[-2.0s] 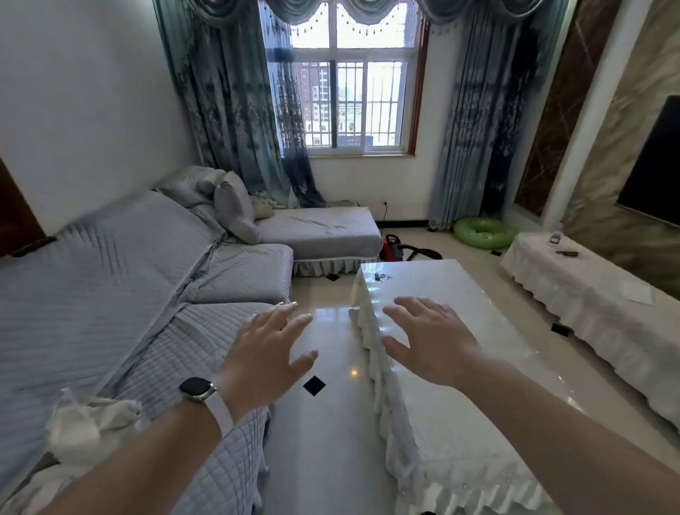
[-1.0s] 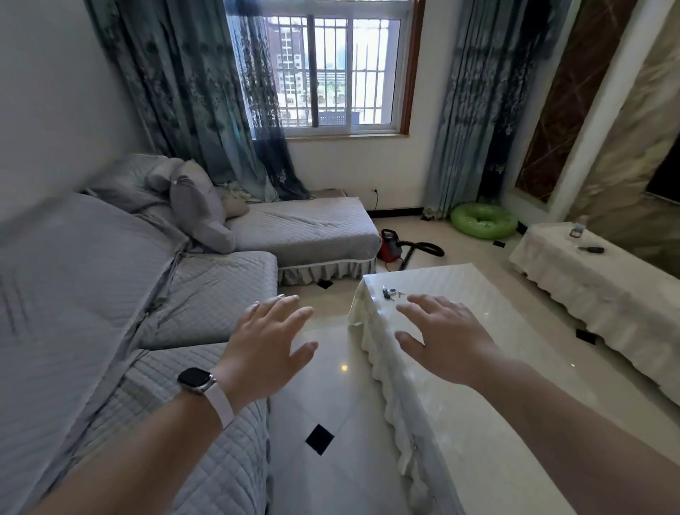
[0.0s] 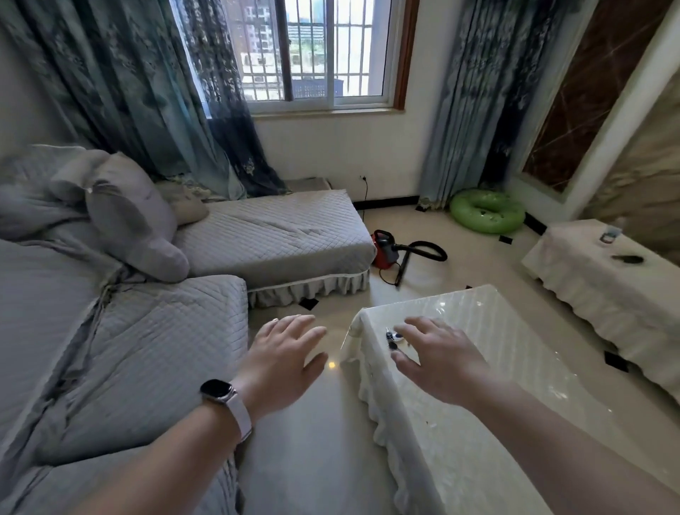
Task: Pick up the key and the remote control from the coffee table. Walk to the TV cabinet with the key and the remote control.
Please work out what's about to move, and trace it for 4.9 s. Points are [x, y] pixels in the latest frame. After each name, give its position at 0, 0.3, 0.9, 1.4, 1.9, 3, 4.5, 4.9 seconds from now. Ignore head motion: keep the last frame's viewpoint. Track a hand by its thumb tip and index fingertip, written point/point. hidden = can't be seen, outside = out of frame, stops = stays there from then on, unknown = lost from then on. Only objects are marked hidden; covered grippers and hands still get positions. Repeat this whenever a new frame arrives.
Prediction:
black-and-white remote fob with black key: [392, 339] [392, 339] [392, 339] [392, 339] [392, 339] [399, 333] [421, 239] [426, 241]
key with white tag: [408, 338] [408, 338] [408, 338] [408, 338] [408, 338] [409, 335] [434, 262] [447, 256]
left hand: [323, 356]/[322, 333] [314, 302]/[318, 288] [366, 278]/[368, 271] [398, 274]/[402, 272] [398, 316]/[400, 316] [394, 332]/[394, 332] [419, 233]/[417, 233] [436, 227]/[432, 229]
right hand: [393, 352]/[393, 325] [368, 303]/[374, 286] [398, 281]/[403, 278] [424, 284]/[429, 285] [417, 318]/[423, 319] [409, 333]/[411, 335] [437, 255]/[435, 256] [450, 248]/[447, 252]

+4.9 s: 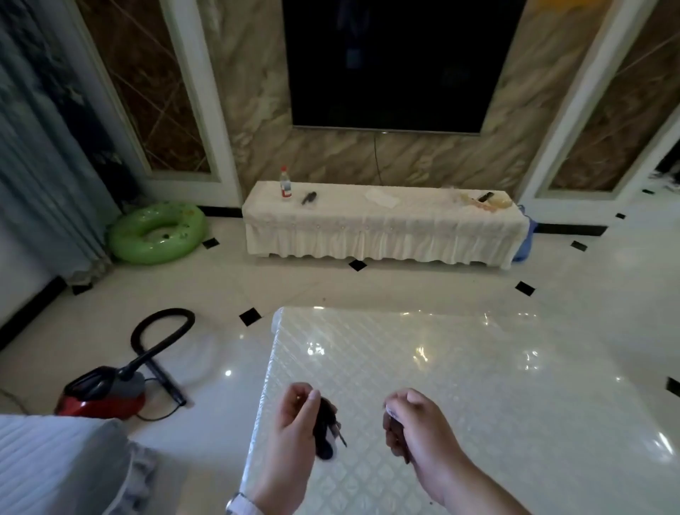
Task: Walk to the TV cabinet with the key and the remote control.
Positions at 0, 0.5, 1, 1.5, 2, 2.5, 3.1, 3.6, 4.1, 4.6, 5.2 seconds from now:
black-and-white remote fob with black key: [325, 429] [513, 475] outside outside outside outside outside outside outside outside outside
key with white tag: [395, 424] [616, 472] outside outside outside outside hidden hidden outside outside outside
left hand: [315, 395]/[317, 406] [521, 435]/[517, 441] outside outside outside outside outside outside outside outside outside
right hand: [387, 410]/[385, 416] [609, 458]/[590, 453] outside outside outside outside unknown

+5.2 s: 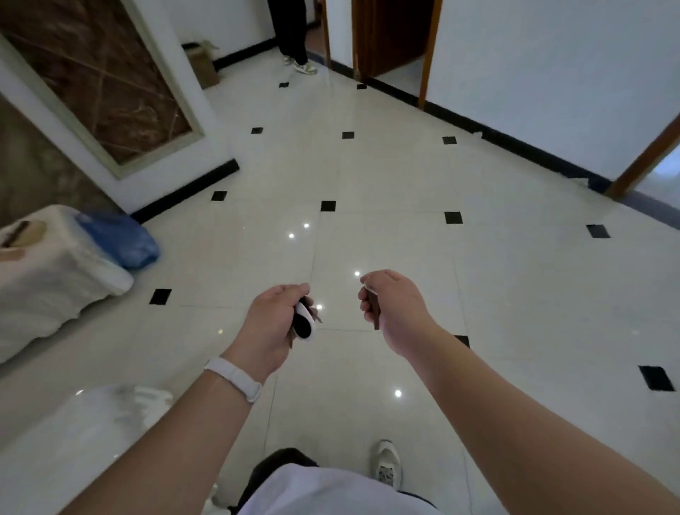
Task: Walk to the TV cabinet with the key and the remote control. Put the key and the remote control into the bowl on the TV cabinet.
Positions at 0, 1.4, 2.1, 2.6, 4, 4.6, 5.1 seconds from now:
black-and-white remote fob with black key: [304, 320] outside outside outside outside outside [24, 236]
key with white tag: [373, 303] [24, 219] [19, 139] outside outside outside [22, 225]
left hand: [308, 288]/[307, 294] outside outside outside outside outside [19, 237]/[19, 236]
right hand: [365, 287]/[360, 287] [9, 213]/[9, 219] [5, 133]/[7, 142] outside outside outside [19, 227]/[18, 230]

